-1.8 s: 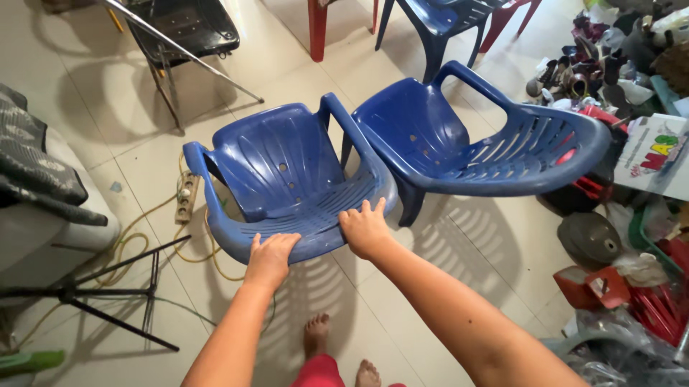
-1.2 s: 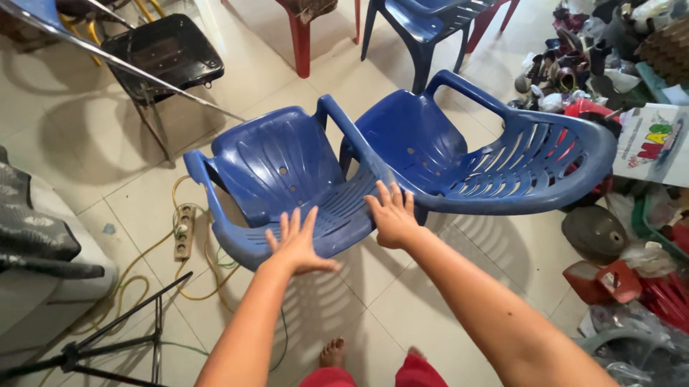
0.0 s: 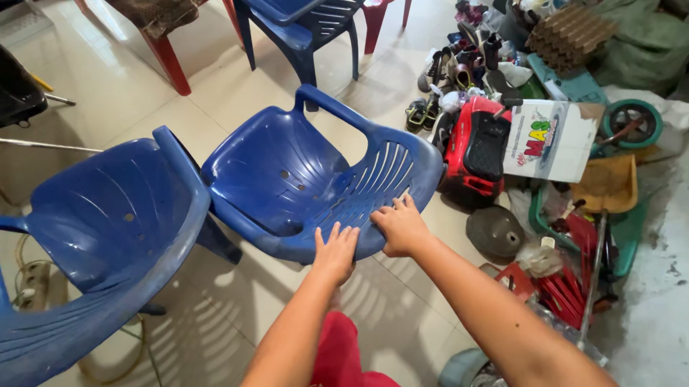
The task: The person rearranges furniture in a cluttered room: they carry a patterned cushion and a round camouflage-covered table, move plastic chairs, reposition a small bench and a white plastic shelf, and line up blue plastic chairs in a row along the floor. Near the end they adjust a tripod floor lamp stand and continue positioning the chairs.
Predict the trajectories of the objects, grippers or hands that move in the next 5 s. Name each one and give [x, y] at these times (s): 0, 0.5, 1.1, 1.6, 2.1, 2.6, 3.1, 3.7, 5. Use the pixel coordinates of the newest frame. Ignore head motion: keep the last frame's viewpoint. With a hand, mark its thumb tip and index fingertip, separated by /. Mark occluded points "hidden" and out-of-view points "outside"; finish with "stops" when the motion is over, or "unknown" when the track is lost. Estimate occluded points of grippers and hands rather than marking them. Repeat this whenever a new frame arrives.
blue plastic armchair: [105, 247] [105, 247] [105, 247] [105, 247] [105, 247] [44, 338] [62, 350] [46, 345] [46, 345]
blue plastic armchair: [320, 185] [313, 180] [294, 192] [251, 200] [251, 200] [251, 200] [251, 200] [251, 200] [226, 178]
left hand: [352, 260]/[357, 227] [349, 244]/[354, 217] [296, 229]/[273, 213] [178, 307]/[133, 305] [144, 358]/[111, 350] [128, 378]/[115, 373] outside [176, 297]/[118, 292] [269, 239]/[257, 222]
right hand: [388, 244]/[375, 217] [391, 228]/[371, 211] [382, 255]/[348, 226] [240, 272]/[231, 253] [166, 306]/[156, 285] [135, 327]/[156, 288] [138, 353]/[146, 313] [207, 263]/[205, 237] [315, 192]/[295, 190]

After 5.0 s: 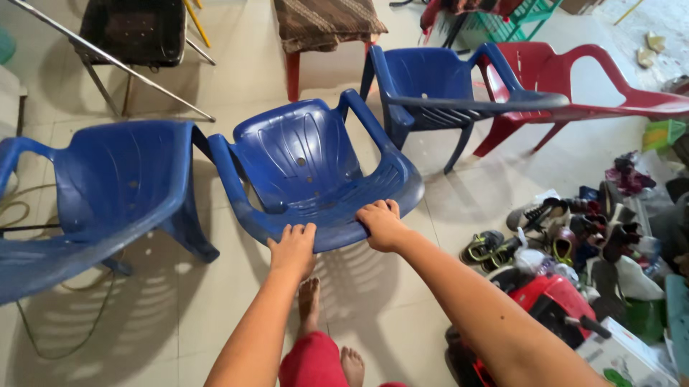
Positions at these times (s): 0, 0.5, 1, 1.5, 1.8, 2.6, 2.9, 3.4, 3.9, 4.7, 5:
blue plastic armchair: [312, 177] [304, 142] [298, 133] [289, 139] [309, 137] [309, 138] [243, 158] stops
blue plastic armchair: [441, 91] [441, 91] [441, 91] [442, 105] [454, 109] [451, 111] [452, 110] [461, 112] [472, 114] [455, 119] [443, 122]
red plastic armchair: [554, 88] [554, 88] [554, 88] [554, 88] [554, 88] [554, 88] [554, 88] [554, 88] [554, 88] [574, 82] [573, 81]
left hand: [311, 251]/[311, 230] [291, 222]/[298, 197] [271, 223]/[277, 194] [365, 177]/[340, 146] [357, 165]/[352, 162] [350, 174]/[346, 170] [365, 168]/[352, 149] [447, 125]/[436, 110] [529, 122]/[517, 111] [554, 99]/[544, 90] [551, 98]/[540, 89]
right hand: [374, 236]/[359, 223] [355, 207]/[342, 193] [324, 218]/[320, 192] [411, 146]/[414, 127] [463, 145]/[454, 130] [462, 154]/[453, 139] [460, 168]/[454, 152] [508, 125]/[512, 116] [560, 126]/[561, 119] [580, 111]/[584, 104] [580, 118]/[582, 103]

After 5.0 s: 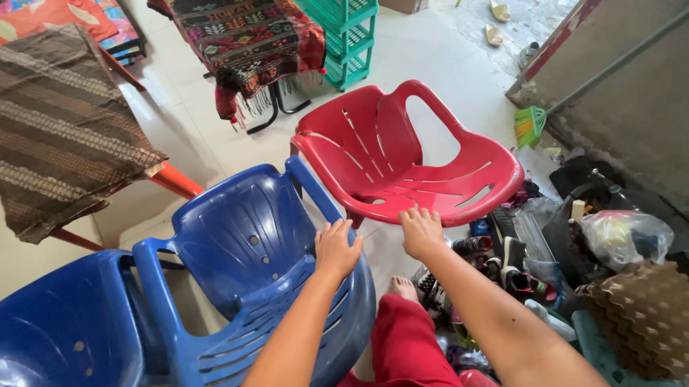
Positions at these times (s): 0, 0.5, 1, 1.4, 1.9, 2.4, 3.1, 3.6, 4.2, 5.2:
blue plastic armchair: [264, 274] [248, 280] [248, 280] [248, 280] [248, 280] [252, 312] [267, 286] [271, 279] [282, 258] [310, 231]
left hand: [361, 238]/[349, 220] [373, 214]/[362, 200] [386, 207]/[375, 196] [367, 218]/[356, 208] [267, 291]/[251, 278] outside outside [205, 380]/outside [165, 373]/[124, 371] outside
right hand: [407, 242]/[404, 218] [406, 234]/[411, 212] [422, 221]/[428, 202] [426, 225]/[437, 205] [320, 276]/[317, 258] [272, 339]/[266, 313] [318, 328]/[316, 311] [322, 321]/[324, 307] [262, 325]/[262, 306] outside

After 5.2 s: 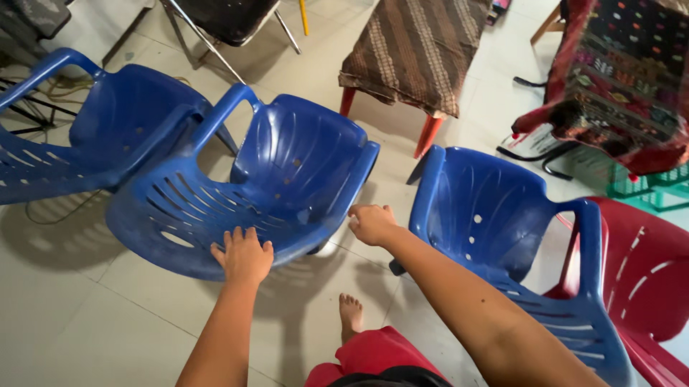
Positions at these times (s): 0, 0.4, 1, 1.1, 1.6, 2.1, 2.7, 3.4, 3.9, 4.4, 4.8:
blue plastic armchair: [105, 142] [105, 142] [105, 142] [105, 142] [105, 142] [105, 142] [105, 142] [105, 142] [105, 142] [105, 142] [78, 193]
blue plastic armchair: [264, 188] [277, 200] [280, 212] [273, 211] [265, 219] [286, 226] [290, 221] [284, 196] stops
left hand: [268, 244]/[251, 227] [249, 250]/[236, 240] [182, 252]/[145, 232] [175, 252]/[129, 236] [177, 265]/[140, 250] [212, 275]/[174, 262] [217, 268]/[176, 255] [163, 247]/[137, 228] [50, 213]/[32, 195] [23, 202]/[11, 189] [2, 186]/outside
right hand: [352, 224]/[351, 216] [344, 222]/[341, 213] [269, 264]/[278, 251] [233, 286]/[251, 269] [245, 326]/[240, 292] [283, 336]/[273, 299] [302, 319]/[282, 289] [228, 270]/[249, 240] [87, 238]/[107, 216] [66, 217]/[82, 199] [56, 199]/[73, 183]

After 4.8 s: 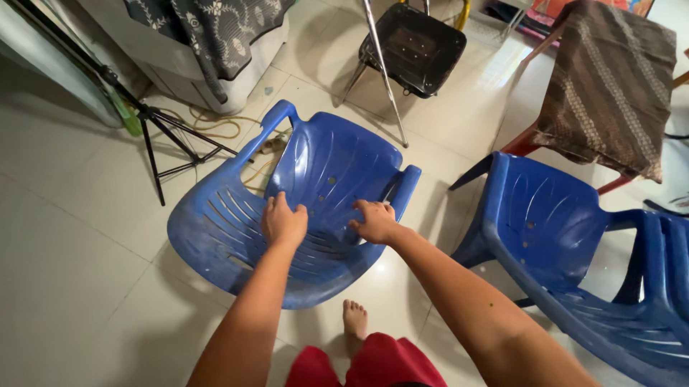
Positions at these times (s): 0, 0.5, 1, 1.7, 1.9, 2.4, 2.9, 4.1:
blue plastic armchair: [305, 210] [283, 207] [277, 190] [315, 201] [335, 205] [360, 206] [359, 197] [359, 197]
left hand: [300, 206]/[280, 193] [265, 213]/[244, 187] [235, 208]/[211, 190] [278, 230]/[255, 211] [292, 231]/[269, 212] [314, 227]/[288, 205] [259, 187]/[238, 176] [90, 53]/[61, 46]
right hand: [351, 226]/[355, 209] [330, 219]/[339, 203] [296, 246]/[308, 236] [336, 261]/[337, 261] [351, 262]/[354, 262] [382, 256]/[386, 254] [309, 191]/[310, 187] [67, 36]/[73, 32]

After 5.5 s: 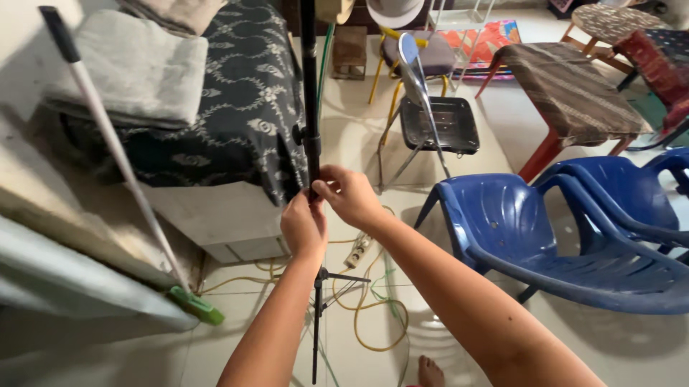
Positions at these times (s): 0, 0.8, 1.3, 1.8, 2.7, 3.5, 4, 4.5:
black tripod lamp stand with bulb: [312, 151] [419, 124] [407, 113] [406, 131] [412, 137] [404, 131] [408, 124] [411, 130]
left hand: [319, 192]/[316, 190] [411, 167]/[405, 163] [404, 155]/[400, 151] [406, 165]/[405, 161] [410, 169]/[408, 168] [404, 156]/[404, 149] [405, 154]/[404, 150] [400, 147]/[407, 146]
right hand: [316, 185]/[317, 176] [421, 159]/[417, 146] [408, 148]/[410, 136] [408, 157]/[411, 147] [412, 161]/[415, 153] [409, 153]/[421, 135] [403, 140]/[421, 137] [407, 139]/[416, 142]

